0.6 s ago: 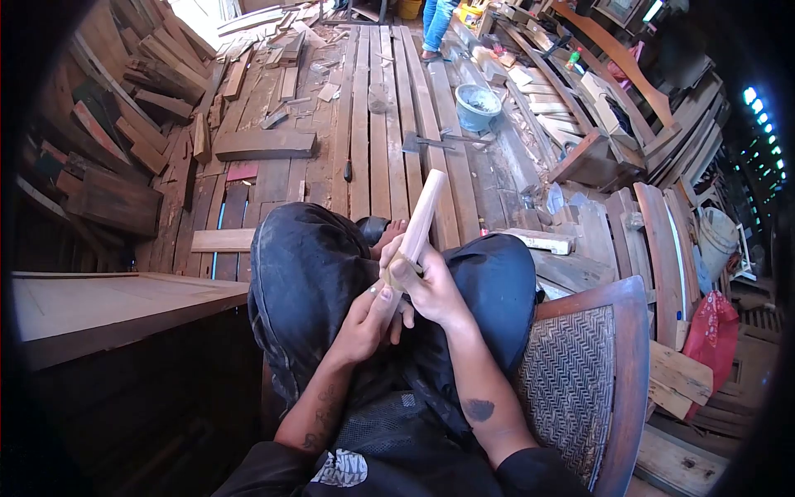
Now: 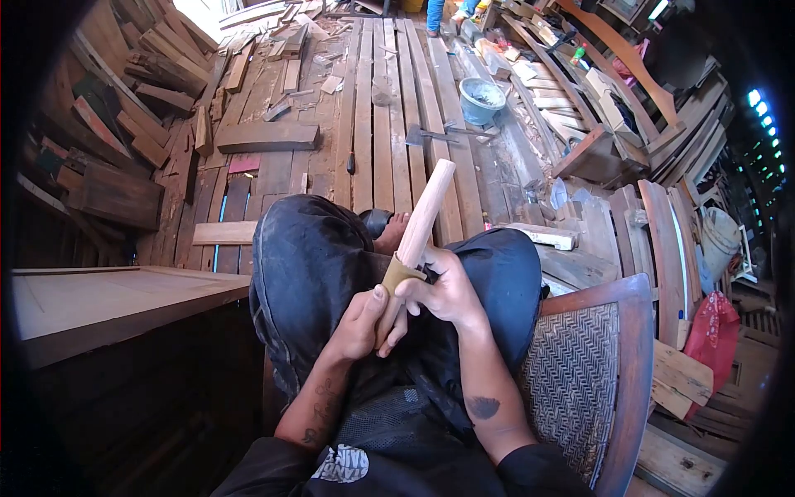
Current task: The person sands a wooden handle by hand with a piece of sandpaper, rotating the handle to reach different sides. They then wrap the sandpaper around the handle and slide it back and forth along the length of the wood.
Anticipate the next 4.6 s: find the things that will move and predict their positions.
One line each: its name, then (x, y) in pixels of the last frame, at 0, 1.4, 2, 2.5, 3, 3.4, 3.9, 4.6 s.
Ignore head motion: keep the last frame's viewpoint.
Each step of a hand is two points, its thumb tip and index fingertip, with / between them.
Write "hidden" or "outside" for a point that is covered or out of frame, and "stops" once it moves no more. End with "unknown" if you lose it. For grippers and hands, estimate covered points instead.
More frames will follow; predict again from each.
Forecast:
pale wooden handle: (412, 248) (411, 233) (412, 235) (418, 239) (417, 240) (423, 247) (430, 249) (431, 249)
piece of sandpaper: (404, 275) (397, 266) (396, 266) (402, 266) (419, 243) (434, 235) (452, 220) (457, 217)
left hand: (374, 282)/(413, 312) (388, 276)/(396, 278) (387, 277)/(401, 273) (394, 282)/(402, 272) (399, 284)/(406, 272) (405, 288)/(411, 276) stops
right hand: (397, 287)/(391, 270) (403, 267)/(405, 277) (401, 262)/(396, 244) (403, 270)/(399, 240) (422, 247)/(439, 201) (440, 238)/(458, 199) (460, 223)/(475, 193) (477, 217)/(477, 194)

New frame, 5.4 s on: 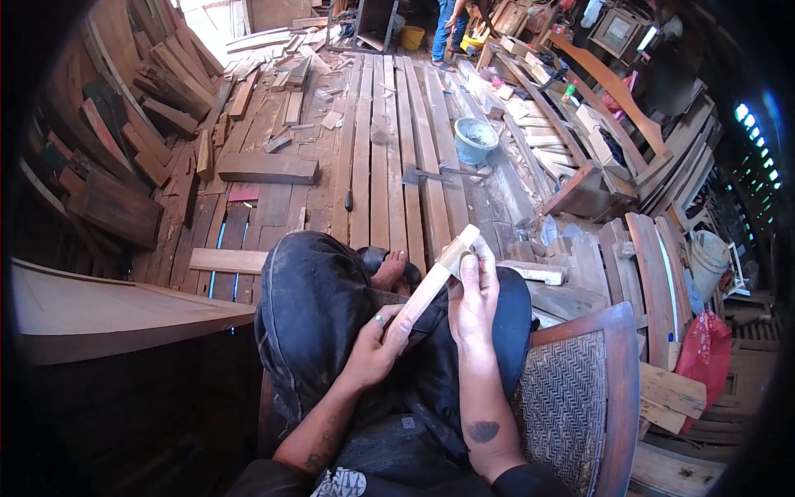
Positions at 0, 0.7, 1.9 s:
pale wooden handle: (429, 287) (426, 285) (403, 281)
piece of sandpaper: (453, 256) (444, 260) (436, 268)
left hand: (407, 322)/(414, 313) (406, 323)/(412, 312) (404, 329)/(395, 294)
right hand: (470, 258)/(471, 237) (458, 264)/(455, 256) (451, 280)/(472, 286)

